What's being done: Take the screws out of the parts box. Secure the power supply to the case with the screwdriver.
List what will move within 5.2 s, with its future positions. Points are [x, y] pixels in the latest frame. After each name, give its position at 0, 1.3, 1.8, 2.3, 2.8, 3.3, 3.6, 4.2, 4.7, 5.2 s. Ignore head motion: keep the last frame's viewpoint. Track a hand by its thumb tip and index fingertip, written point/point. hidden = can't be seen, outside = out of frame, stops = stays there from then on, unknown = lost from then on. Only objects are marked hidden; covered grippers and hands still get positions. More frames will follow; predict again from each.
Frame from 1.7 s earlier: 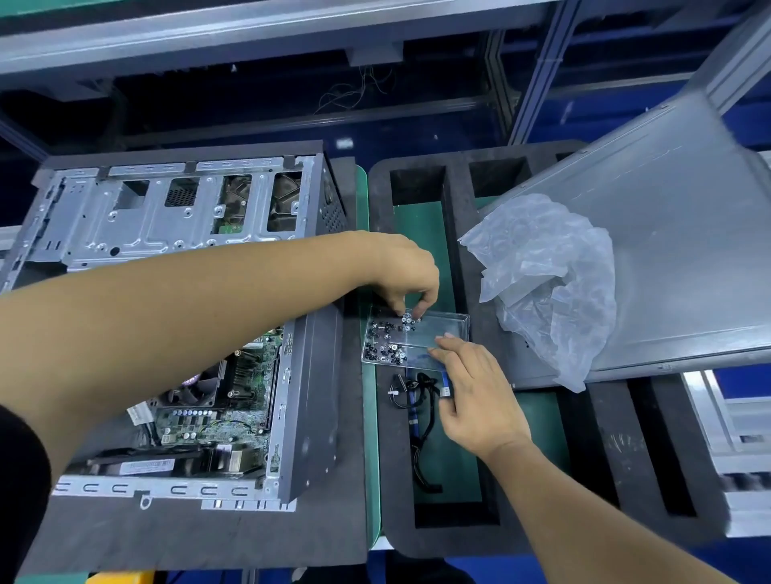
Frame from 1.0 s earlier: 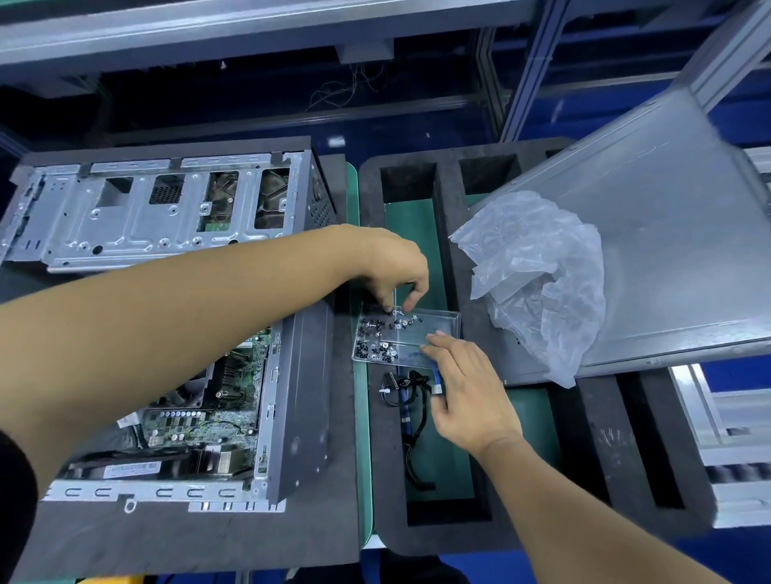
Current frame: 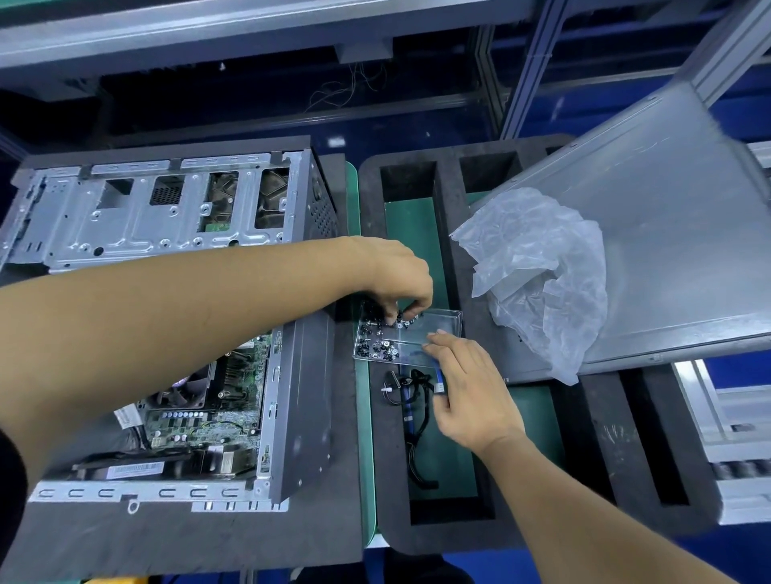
orange and black screwdriver: hidden hidden hidden hidden [126, 497] [126, 497] [126, 497] [126, 497] [114, 501] [116, 533]
bunch of small dark screws: [395, 321] [381, 319] [381, 326] [379, 329] hidden hidden hidden hidden hidden hidden
left hand: [388, 321]/[403, 311] [373, 310]/[377, 309] [384, 325]/[383, 311] [379, 321]/[379, 316] [421, 272]/[399, 279] [354, 188]/[344, 226] [100, 274]/[97, 347] outside outside outside
right hand: [447, 394]/[429, 352] [446, 391]/[424, 349] [445, 392]/[425, 350] [445, 392]/[425, 350] [444, 395]/[425, 349] [448, 400]/[433, 350] [433, 422]/[424, 375] outside/[239, 570] [91, 542]/[102, 500] [100, 528]/[107, 533]

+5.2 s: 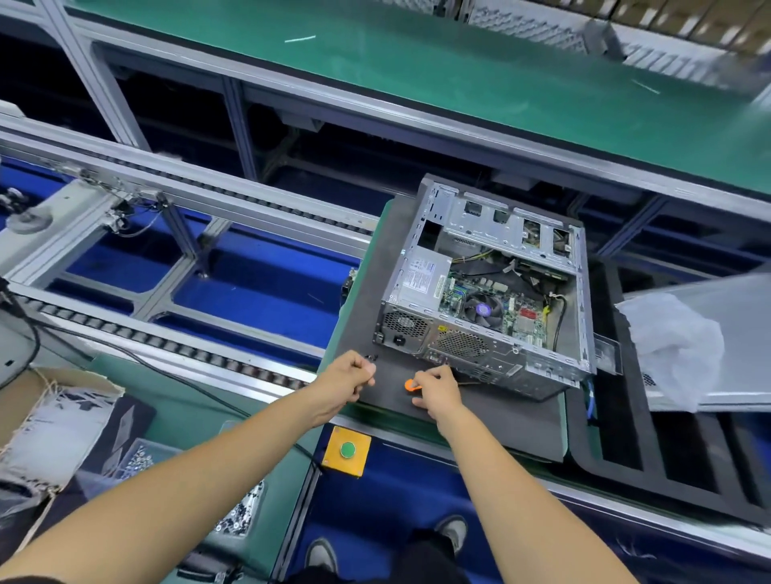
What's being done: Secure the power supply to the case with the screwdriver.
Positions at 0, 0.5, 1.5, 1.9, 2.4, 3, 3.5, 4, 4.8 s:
orange and black screwdriver: [417, 385] [473, 410] [466, 433] [467, 431] [452, 441] [461, 458] [479, 456] [513, 424] [500, 418]
single small screw: hidden hidden hidden hidden [427, 386] [436, 395] [464, 388] [510, 363] [497, 359]
left hand: [371, 368]/[367, 373] [420, 390]/[430, 388] [438, 383]/[433, 379] [412, 355]/[410, 355] [416, 384]/[423, 387] [436, 392]/[446, 396] [459, 383]/[470, 393] [505, 319]/[477, 321] [505, 323]/[471, 316]
right hand: [416, 376]/[424, 379] [458, 420]/[465, 419] [461, 459]/[460, 452] [470, 461]/[465, 452] [456, 468]/[462, 453] [464, 486]/[470, 479] [484, 489]/[490, 481] [512, 451]/[521, 445] [500, 445]/[507, 434]

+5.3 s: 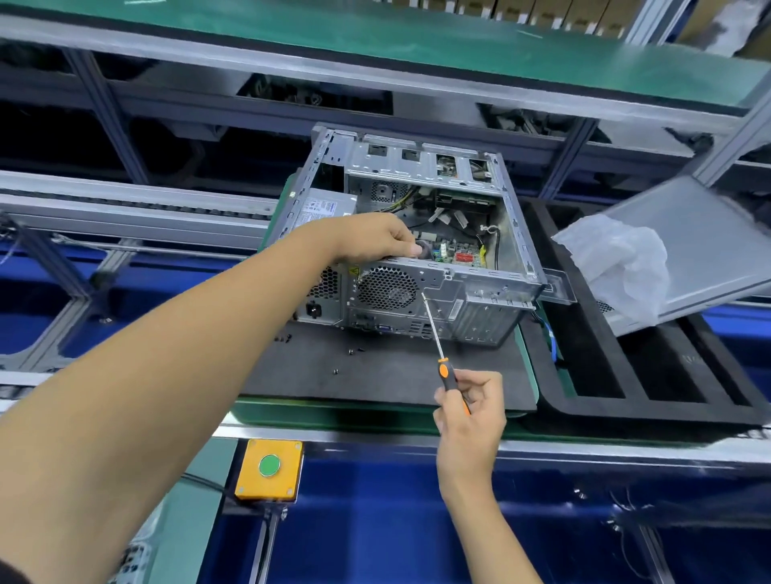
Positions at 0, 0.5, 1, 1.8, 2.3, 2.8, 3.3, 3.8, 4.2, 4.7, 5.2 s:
orange and black screwdriver: [443, 366] [444, 374] [432, 373] [429, 359] [430, 364] [426, 365] [425, 363] [426, 356] [430, 351] [434, 347] [432, 345]
single small screw: [424, 296] [425, 302] [413, 301] [411, 289] [412, 293] [409, 293] [410, 293] [411, 286] [417, 282] stops
left hand: [420, 251]/[389, 256] [390, 256]/[393, 266] [410, 249]/[387, 254] [424, 250]/[398, 252] [421, 253]/[397, 261] [411, 254]/[386, 256] [407, 254]/[385, 259] [409, 254]/[394, 264] [411, 254]/[391, 263] [424, 279]/[416, 267] [423, 280]/[415, 263]
right hand: [449, 396]/[451, 380] [447, 408]/[453, 388] [437, 407]/[441, 386] [431, 389]/[438, 371] [434, 399]/[439, 377] [431, 400]/[435, 379] [428, 397]/[433, 376] [426, 386]/[434, 371] [429, 382]/[438, 365] stops

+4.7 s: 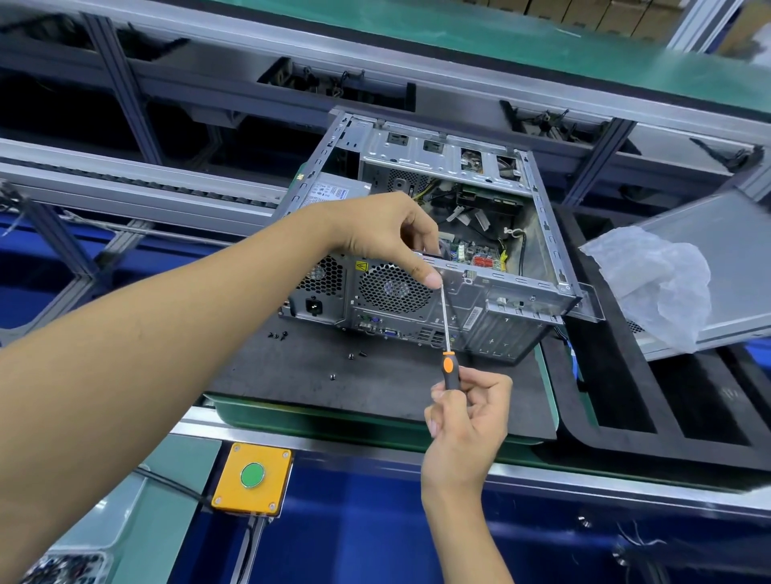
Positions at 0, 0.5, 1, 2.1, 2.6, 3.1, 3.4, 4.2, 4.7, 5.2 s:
orange and black screwdriver: [448, 359] [446, 356] [445, 356] [445, 355] [444, 354] [441, 350] [440, 347] [439, 338] [435, 335] [433, 336]
left hand: [442, 280]/[433, 266] [440, 281]/[432, 262] [439, 273]/[431, 266] [436, 269]/[428, 268] [436, 269]/[424, 265] [432, 273]/[421, 264] [429, 274]/[423, 263] [429, 273]/[421, 264] [430, 273]/[427, 259] [423, 279]/[420, 256]
right hand: [446, 395]/[456, 377] [441, 393]/[453, 375] [443, 395]/[452, 374] [440, 390]/[452, 373] [442, 392]/[451, 375] [440, 378]/[447, 374] [439, 383]/[438, 374] [443, 353]/[438, 367] [445, 352]/[430, 365] [427, 351]/[425, 366]

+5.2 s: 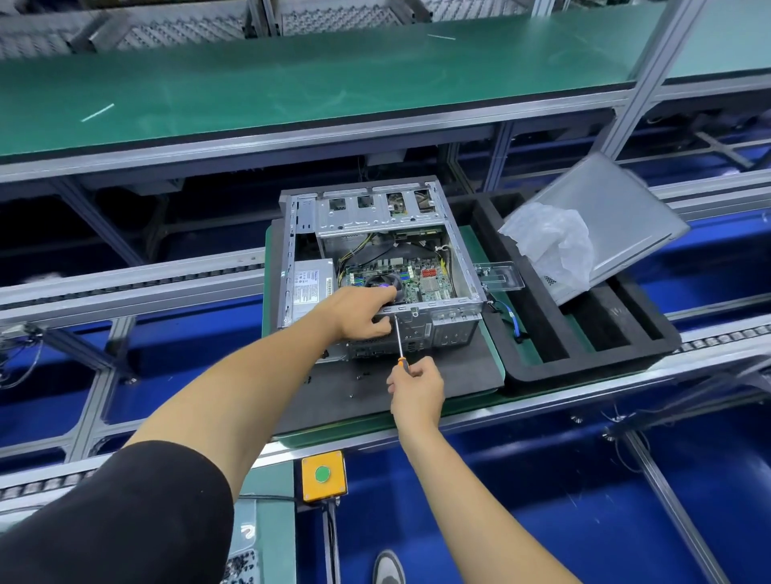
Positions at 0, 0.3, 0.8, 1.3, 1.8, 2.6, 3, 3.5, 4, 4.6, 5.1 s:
right hand: [402, 369]/[403, 380] [404, 369]/[392, 374] [397, 373]/[400, 377] [394, 371]/[394, 381] [390, 381]/[396, 381] [403, 380]/[405, 386] [391, 370]/[392, 375] [405, 376]/[409, 384] [395, 377]/[384, 376] [398, 375]/[406, 378] [397, 372]/[403, 385]

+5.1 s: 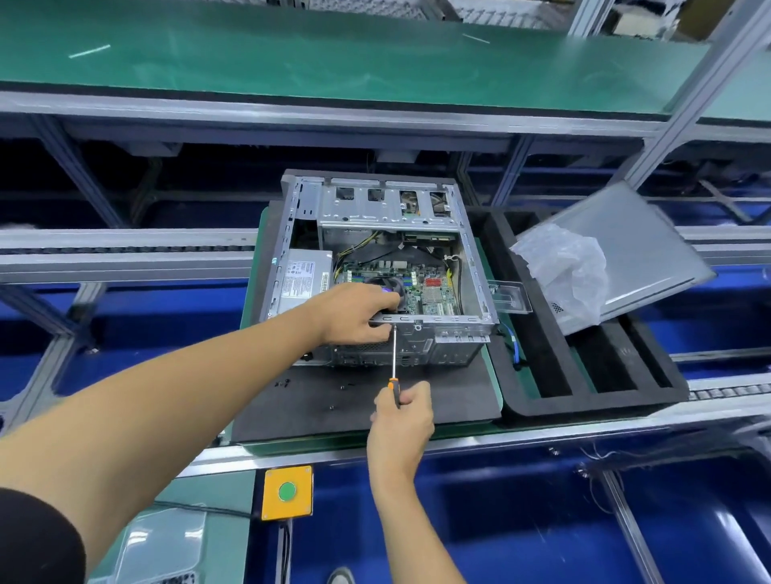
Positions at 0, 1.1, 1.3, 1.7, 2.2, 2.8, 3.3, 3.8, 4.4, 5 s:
left hand: [386, 325]/[377, 314] [389, 325]/[387, 313] [388, 326]/[386, 314] [387, 323]/[381, 310] [389, 324]/[387, 309] [398, 305]/[382, 315] stops
right hand: [391, 391]/[395, 407] [387, 388]/[376, 397] [385, 398]/[385, 399] [388, 399]/[396, 405] [399, 391]/[400, 394] [391, 399]/[397, 404] [394, 391]/[395, 398] [394, 396]/[398, 408] [382, 407]/[395, 409] [391, 388]/[388, 399]

